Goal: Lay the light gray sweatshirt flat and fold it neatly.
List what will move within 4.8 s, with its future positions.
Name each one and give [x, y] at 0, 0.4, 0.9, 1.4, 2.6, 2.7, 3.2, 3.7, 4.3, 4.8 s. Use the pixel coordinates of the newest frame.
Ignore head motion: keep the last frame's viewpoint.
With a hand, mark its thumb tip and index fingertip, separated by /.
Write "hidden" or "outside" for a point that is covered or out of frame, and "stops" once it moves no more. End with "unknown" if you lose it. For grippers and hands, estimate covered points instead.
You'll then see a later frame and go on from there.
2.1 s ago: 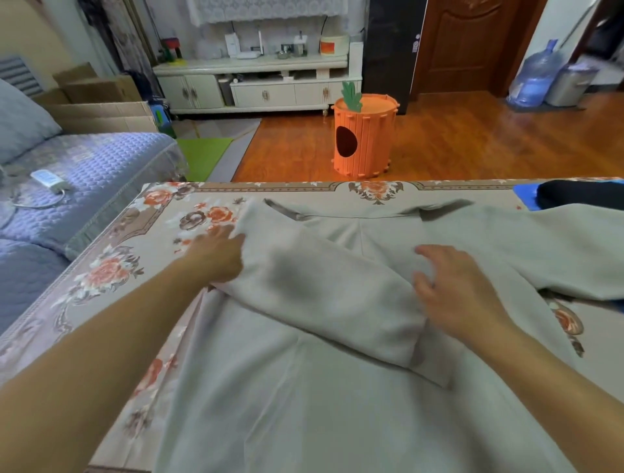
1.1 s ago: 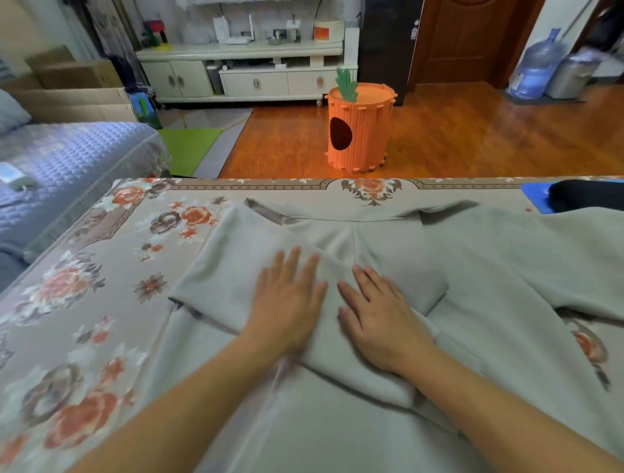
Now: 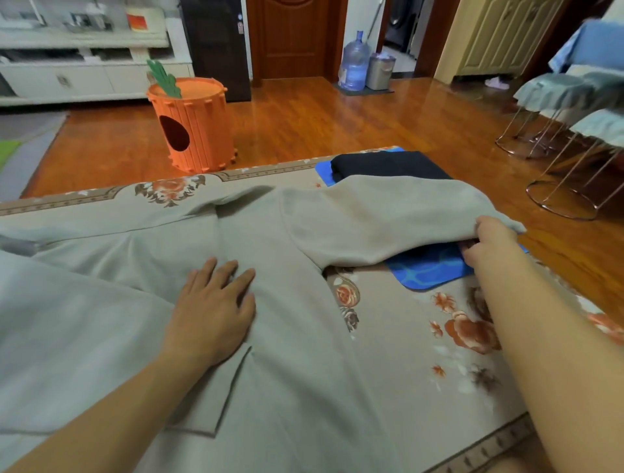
light gray sweatshirt: [195, 322] [156, 337] [171, 380] [163, 390] [115, 413] [115, 413] [95, 424] [108, 410] [173, 368] [157, 389]
left hand: [249, 292]/[249, 270] [241, 288]/[239, 264] outside/[1, 376] outside [128, 367]/[117, 318] [114, 392]/[111, 341] outside outside [69, 292]/[63, 263] outside
right hand: [474, 215]/[486, 215] [458, 137]/[470, 129] [242, 319]/[213, 279] [309, 278]/[289, 255] [156, 296]/[163, 263] [156, 298]/[163, 266] [83, 240]/[101, 216] [99, 240]/[130, 221] [223, 232]/[239, 214] [167, 311]/[185, 274]

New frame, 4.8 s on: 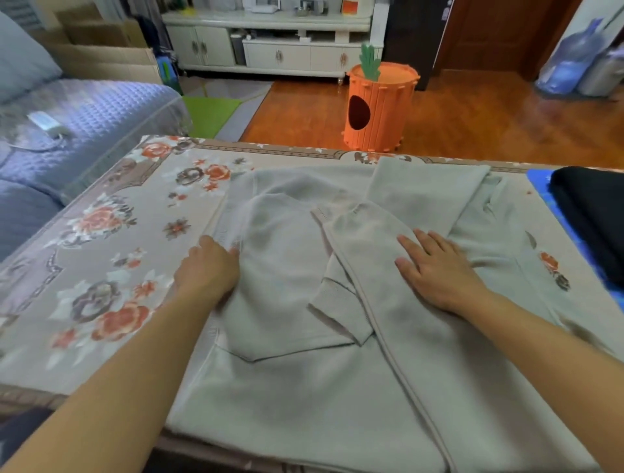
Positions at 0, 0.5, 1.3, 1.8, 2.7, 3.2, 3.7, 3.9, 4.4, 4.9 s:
light gray sweatshirt: [361, 312] [352, 307] [339, 296] [347, 292] [342, 299] [342, 299] [352, 306] [351, 311] [362, 269] [360, 274]
left hand: [233, 247]/[208, 250] [186, 234]/[174, 233] [207, 207]/[206, 208] [205, 176]/[202, 174] [276, 460]/[305, 383] [234, 416]/[282, 384] [161, 398]/[230, 356] [148, 390]/[209, 396] [260, 273]/[272, 239] [338, 313]/[335, 278]
right hand: [401, 258]/[402, 235] [400, 270]/[407, 241] [362, 239]/[370, 220] [363, 241]/[372, 227] [404, 427]/[383, 357] [459, 436]/[408, 383] [505, 451]/[435, 395] [516, 424]/[468, 429] [467, 287]/[463, 280] [438, 295]/[452, 270]

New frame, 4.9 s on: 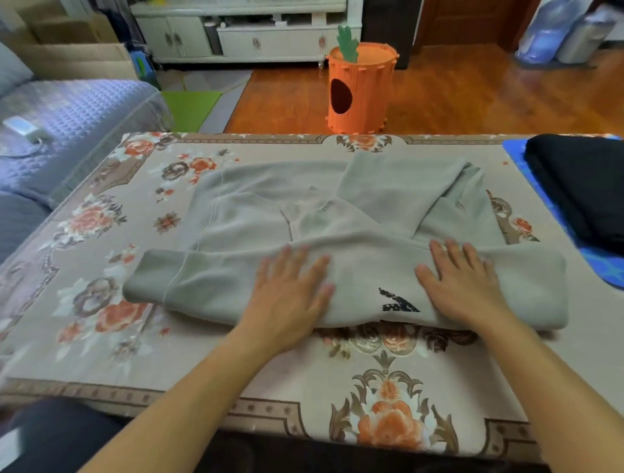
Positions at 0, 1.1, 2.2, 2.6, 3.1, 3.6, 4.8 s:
light gray sweatshirt: [346, 249] [352, 250] [343, 257] [338, 245] [334, 247] [346, 272] [349, 269]
left hand: [328, 285]/[324, 254] [151, 294]/[133, 265] [285, 220]/[279, 200] [265, 168]/[260, 159] [255, 172]/[243, 170] [216, 259]/[224, 252] [379, 249]/[375, 254]
right hand: [422, 263]/[434, 239] [424, 265]/[439, 240] [416, 187]/[417, 168] [395, 160]/[397, 155] [419, 156]/[418, 155] [459, 255]/[445, 241] [502, 243]/[467, 244]

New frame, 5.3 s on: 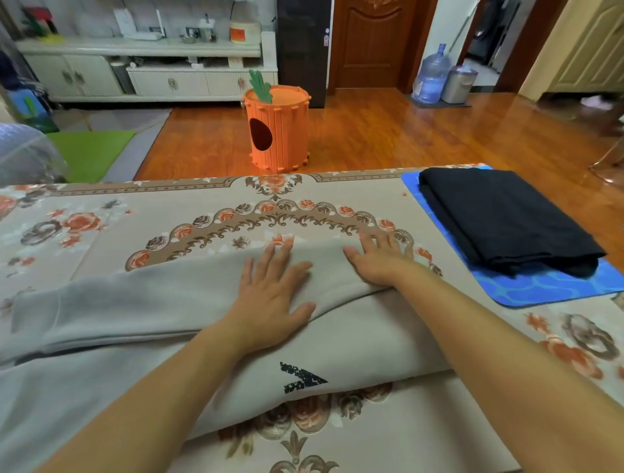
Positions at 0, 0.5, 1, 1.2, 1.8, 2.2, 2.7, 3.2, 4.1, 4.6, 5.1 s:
light gray sweatshirt: [229, 336] [229, 336] [265, 329] [258, 335] [257, 330] [257, 330] [256, 331] [259, 333] [241, 339] [293, 305] [297, 313]
left hand: [313, 303]/[313, 276] [314, 305]/[319, 275] [86, 353]/[108, 317] [54, 342]/[74, 325] [190, 286]/[190, 260] [103, 310]/[95, 283] [47, 316]/[13, 354] [39, 333]/[20, 356] [174, 202]/[158, 211] [364, 275]/[354, 263] [263, 283]/[261, 256]
right hand: [347, 244]/[363, 228] [315, 255]/[334, 230] [234, 299]/[234, 271] [234, 307]/[239, 279] [226, 275]/[237, 249] [236, 284]/[243, 255] [241, 283]/[244, 254] [239, 284]/[243, 257] [250, 291]/[242, 275] [376, 306]/[354, 284] [355, 261]/[365, 265]

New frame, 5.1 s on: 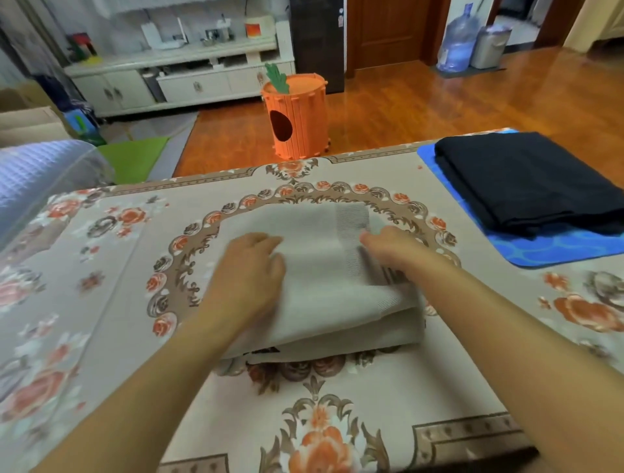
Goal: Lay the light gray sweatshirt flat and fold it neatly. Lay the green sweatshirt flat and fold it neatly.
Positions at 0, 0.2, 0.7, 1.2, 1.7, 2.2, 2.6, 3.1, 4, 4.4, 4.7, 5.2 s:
light gray sweatshirt: [312, 278] [308, 281] [323, 285] [321, 285] [305, 295] [296, 310] [297, 308] [333, 266] [538, 161] [532, 160] stops
left hand: [279, 250]/[278, 229] [285, 284]/[266, 252] [299, 280]/[286, 245] [307, 281]/[296, 249] [223, 268]/[199, 238] [262, 294]/[252, 261] [237, 303]/[219, 305] [274, 262]/[293, 252] [480, 170]/[460, 162] [501, 138]/[497, 119] [508, 157]/[494, 136] [307, 210]/[305, 191]
right hand: [365, 230]/[377, 236] [350, 229]/[368, 239] [395, 246]/[401, 239] [333, 237]/[343, 214] [343, 256]/[367, 237] [301, 244]/[309, 212] [338, 285]/[359, 261] [395, 242]/[391, 238] [581, 172]/[604, 165] [516, 124]/[526, 113] [518, 131]/[531, 122] [381, 175]/[386, 156]

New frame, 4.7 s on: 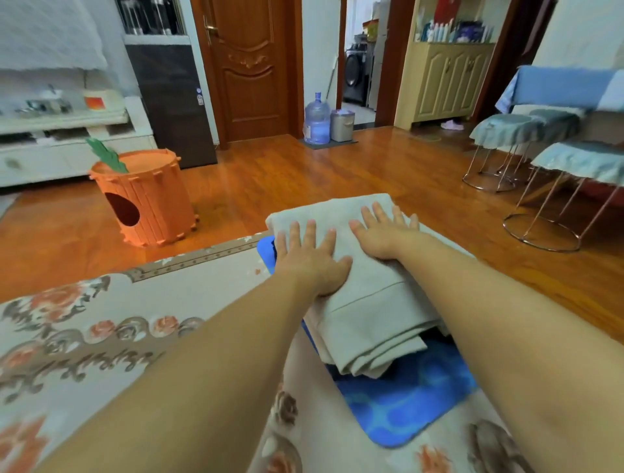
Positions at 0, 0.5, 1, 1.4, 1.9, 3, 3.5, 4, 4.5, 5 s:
left hand: [347, 255]/[330, 227] outside unknown
right hand: [352, 220]/[365, 207] [53, 404]/[102, 332] unknown

